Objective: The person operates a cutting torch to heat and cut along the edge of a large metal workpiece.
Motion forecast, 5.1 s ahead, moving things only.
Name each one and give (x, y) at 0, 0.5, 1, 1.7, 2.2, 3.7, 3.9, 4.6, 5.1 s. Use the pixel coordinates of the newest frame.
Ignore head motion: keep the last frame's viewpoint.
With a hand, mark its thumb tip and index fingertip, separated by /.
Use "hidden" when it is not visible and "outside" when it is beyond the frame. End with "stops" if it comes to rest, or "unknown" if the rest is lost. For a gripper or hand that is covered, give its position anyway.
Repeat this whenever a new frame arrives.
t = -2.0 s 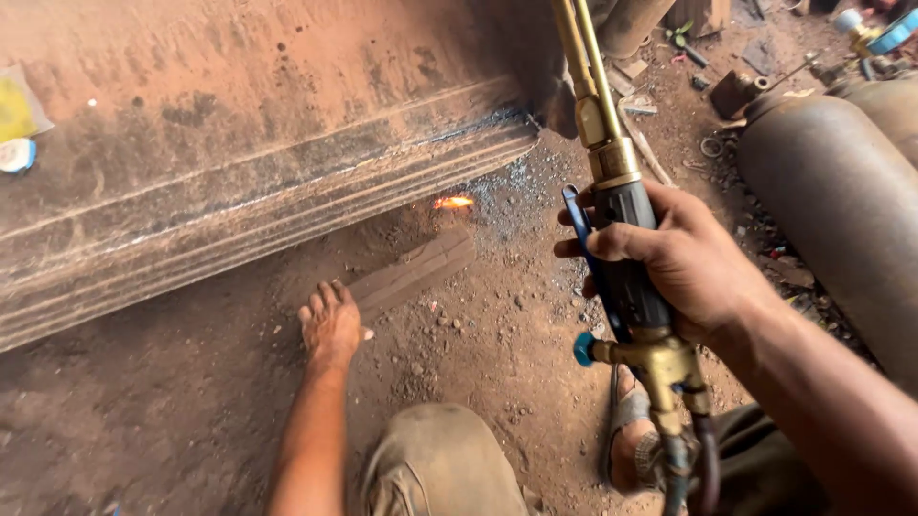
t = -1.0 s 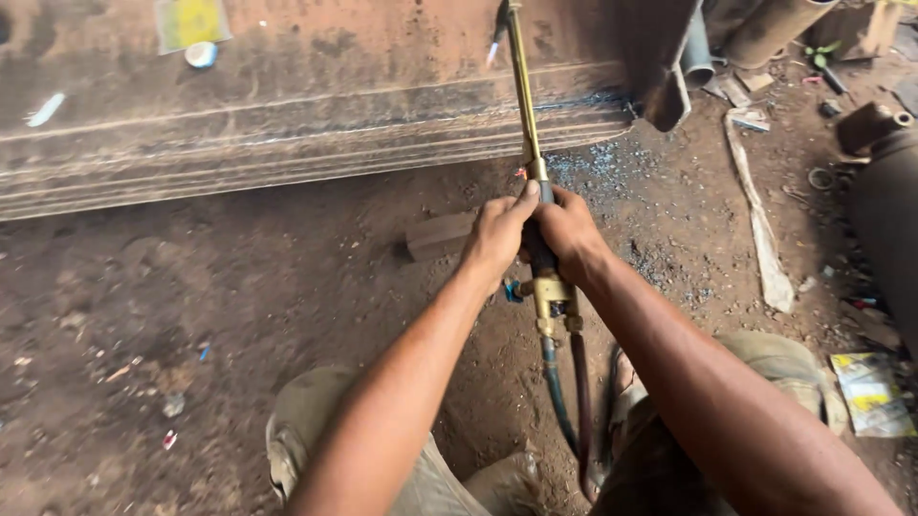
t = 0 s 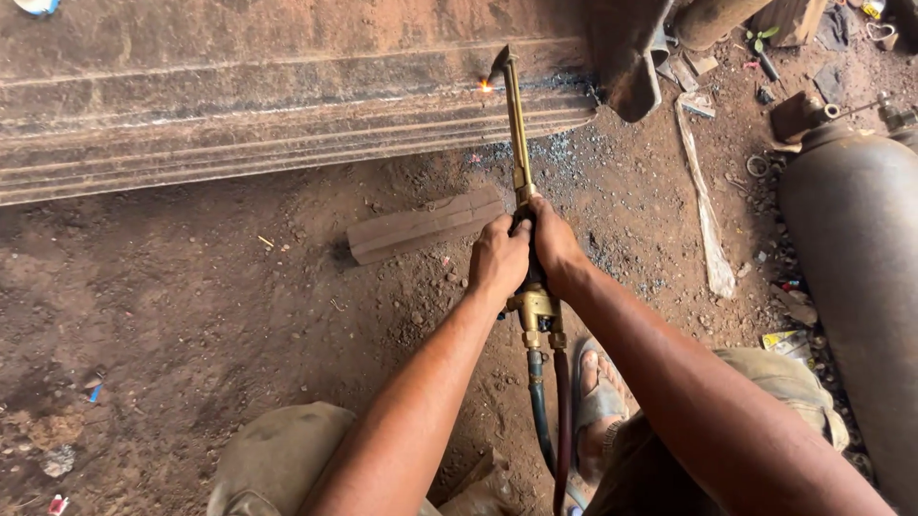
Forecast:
brass cutting torch: (525, 205) (523, 203) (520, 201) (519, 202) (521, 202) (520, 200) (521, 199) (519, 187) (526, 184)
left hand: (524, 225)/(524, 237) (519, 226)/(518, 238) (518, 227)/(518, 236) (517, 225)/(518, 235) (518, 225)/(519, 237) (519, 220)/(517, 232) (519, 220)/(518, 236) (514, 196)/(505, 219) (516, 193)/(511, 217)
right hand: (538, 202)/(519, 228) (536, 197)/(514, 227) (537, 198)/(512, 229) (534, 197)/(511, 231) (535, 198)/(513, 229) (534, 195)/(514, 230) (535, 196)/(514, 230) (531, 183)/(513, 215) (538, 180)/(516, 209)

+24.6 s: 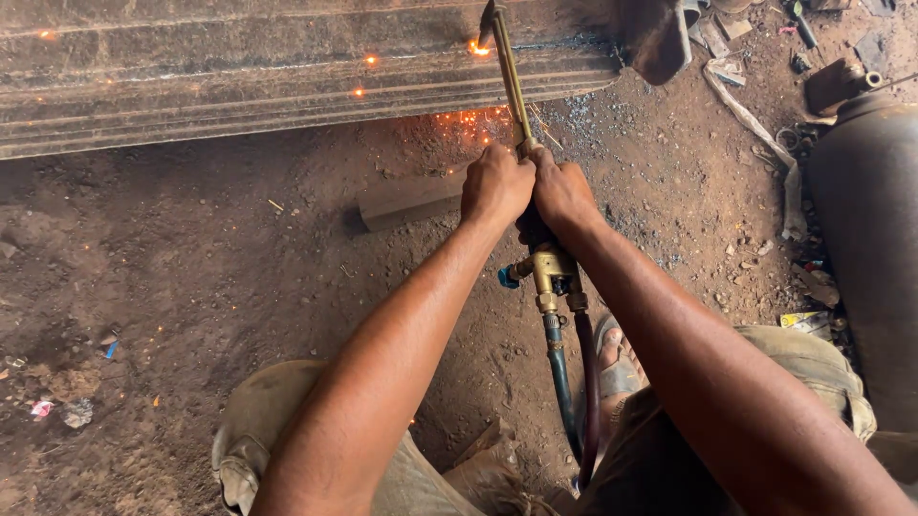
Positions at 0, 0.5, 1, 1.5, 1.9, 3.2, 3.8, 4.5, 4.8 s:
right hand: (540, 147)/(527, 191) (538, 152)/(525, 197) (541, 155)/(524, 190) (537, 150)/(507, 180) (539, 148)/(517, 178) (536, 153)/(513, 183) (535, 155)/(514, 190) stops

